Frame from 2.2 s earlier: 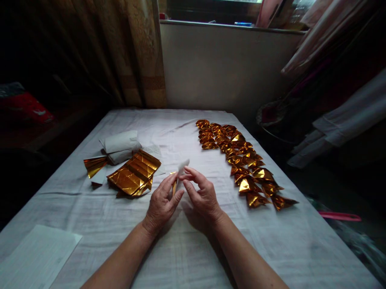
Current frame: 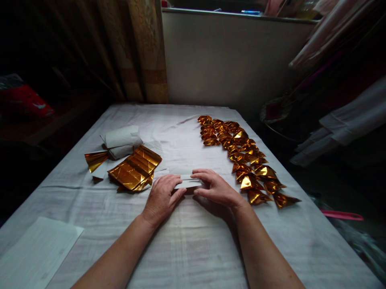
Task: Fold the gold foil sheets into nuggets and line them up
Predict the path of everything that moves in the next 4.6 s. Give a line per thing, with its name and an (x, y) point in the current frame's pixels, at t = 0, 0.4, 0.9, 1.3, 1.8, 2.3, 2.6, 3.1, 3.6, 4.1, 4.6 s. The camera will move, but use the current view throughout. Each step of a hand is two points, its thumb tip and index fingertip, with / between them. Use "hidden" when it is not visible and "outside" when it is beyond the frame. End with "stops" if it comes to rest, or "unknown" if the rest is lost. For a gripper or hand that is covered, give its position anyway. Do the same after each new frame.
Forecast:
gold foil sheet with white backing: (188, 183) (186, 180) (185, 180) (184, 179) (185, 179) (185, 177) (184, 177) (185, 178) (182, 177) (180, 180) (183, 179)
left hand: (184, 189)/(183, 182) (181, 186)/(182, 186) (177, 183)/(180, 177) (174, 182)/(176, 169) (175, 182)/(180, 180) (188, 194)/(190, 186) (188, 195)/(190, 186) (180, 195)/(184, 187) (170, 196)/(176, 188) (170, 196)/(175, 189) (183, 197)/(188, 185)
right hand: (197, 191)/(190, 179) (197, 186)/(192, 185) (196, 180)/(194, 177) (196, 180)/(195, 183) (195, 178)/(195, 180) (195, 178)/(194, 178) (194, 180)/(195, 176) (195, 183)/(195, 177) (202, 177)/(197, 172) (178, 204)/(179, 183) (185, 200)/(189, 180)

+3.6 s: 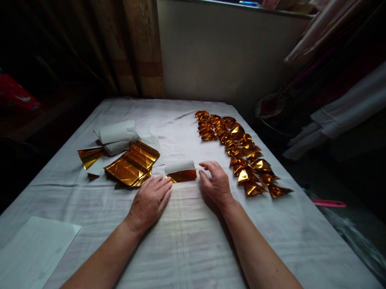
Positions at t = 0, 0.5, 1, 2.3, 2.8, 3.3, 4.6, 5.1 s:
gold foil sheet with white backing: (180, 172) (178, 175) (182, 174) (180, 176) (183, 182) stops
left hand: (170, 191)/(174, 183) (169, 191)/(174, 184) (182, 191)/(187, 180) (173, 182)/(172, 181) (182, 193)/(177, 193) (177, 191)/(176, 193) (173, 188)/(173, 188) (176, 191)/(181, 186)
right hand: (201, 171)/(196, 166) (178, 198)/(177, 177) (184, 194)/(187, 175) (188, 184)/(186, 175) (185, 188)/(182, 190) (183, 192)/(181, 191) (185, 186)/(183, 188) (187, 185)/(184, 188)

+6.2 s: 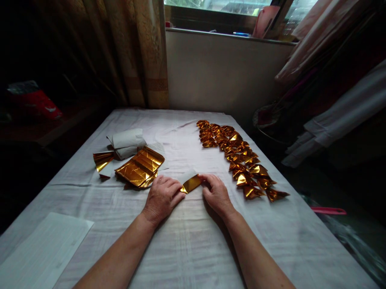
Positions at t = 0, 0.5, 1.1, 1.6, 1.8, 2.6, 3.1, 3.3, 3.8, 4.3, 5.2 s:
left hand: (185, 193)/(183, 190) (181, 190)/(181, 187) (183, 198)/(187, 191) (184, 198)/(187, 191) (183, 197)/(188, 191) (184, 201)/(191, 194) (183, 200)/(189, 196) (183, 200)/(190, 195) (179, 194)/(186, 188) (177, 191)/(180, 186) (181, 191)/(178, 193)
right hand: (206, 186)/(198, 177) (193, 188)/(192, 187) (198, 191)/(195, 190) (194, 194)/(192, 192) (193, 190)/(193, 191) (191, 186)/(195, 188) (196, 184)/(195, 187) (195, 187)/(192, 187) (186, 197)/(188, 189) (186, 192)/(189, 190) (192, 189)/(190, 189)

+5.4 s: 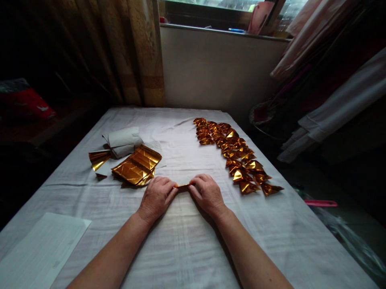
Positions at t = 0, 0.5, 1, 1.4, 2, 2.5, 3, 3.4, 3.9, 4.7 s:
left hand: (178, 188)/(176, 190) (174, 185)/(174, 184) (174, 184)/(174, 179) (173, 185)/(174, 183) (172, 184)/(172, 186) (183, 192)/(186, 180) (179, 208)/(179, 186) (176, 197)/(175, 189) (181, 188)/(180, 183) (176, 189)/(183, 185)
right hand: (190, 185)/(189, 186) (188, 180)/(190, 184) (188, 180)/(191, 182) (191, 179)/(189, 179) (186, 194)/(186, 178) (185, 195)/(186, 178) unknown

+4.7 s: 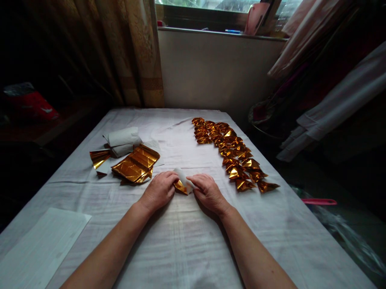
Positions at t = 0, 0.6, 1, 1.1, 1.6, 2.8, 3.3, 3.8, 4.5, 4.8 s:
left hand: (173, 186)/(180, 182) (177, 186)/(180, 181) (179, 192)/(181, 183) (179, 193)/(181, 183) (179, 194)/(181, 184) (180, 193)/(181, 185) (175, 195)/(183, 180) (168, 192)/(184, 184) (174, 196)/(175, 197) (178, 201)/(180, 198)
right hand: (197, 189)/(185, 181) (186, 192)/(181, 190) (187, 191)/(184, 189) (187, 191)/(184, 189) (188, 191)/(186, 190) (188, 183)/(186, 182) (197, 178)/(188, 170) (190, 182)/(183, 179) (189, 194)/(184, 193) (189, 190)/(187, 191)

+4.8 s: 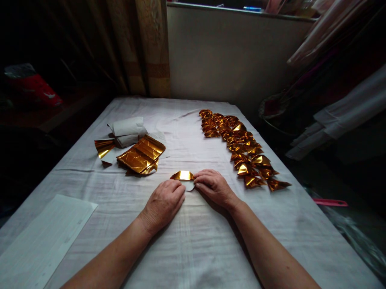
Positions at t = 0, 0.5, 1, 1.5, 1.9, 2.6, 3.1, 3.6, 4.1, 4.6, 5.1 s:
gold foil sheet with white backing: (185, 179) (184, 179) (184, 179) (183, 183) (184, 182) (183, 180) (182, 178) (182, 178) (177, 179) (182, 177) (182, 176)
left hand: (184, 194)/(186, 191) (189, 198)/(193, 192) (186, 196)/(187, 195) (172, 191)/(173, 186) (177, 190)/(176, 186) (174, 183)/(175, 182) (174, 181)/(173, 183) (172, 178)/(172, 179) (174, 178)/(177, 176) (175, 184)/(181, 175) (174, 191)/(179, 178)
right hand: (195, 184)/(193, 185) (194, 184)/(194, 184) (195, 181)/(194, 184) (193, 188)/(191, 187) (189, 194)/(190, 187) (193, 183)/(191, 183) (192, 181)/(190, 182) (192, 175)/(191, 175) (178, 192)/(176, 176) (186, 191)/(187, 174) (187, 191)/(188, 174)

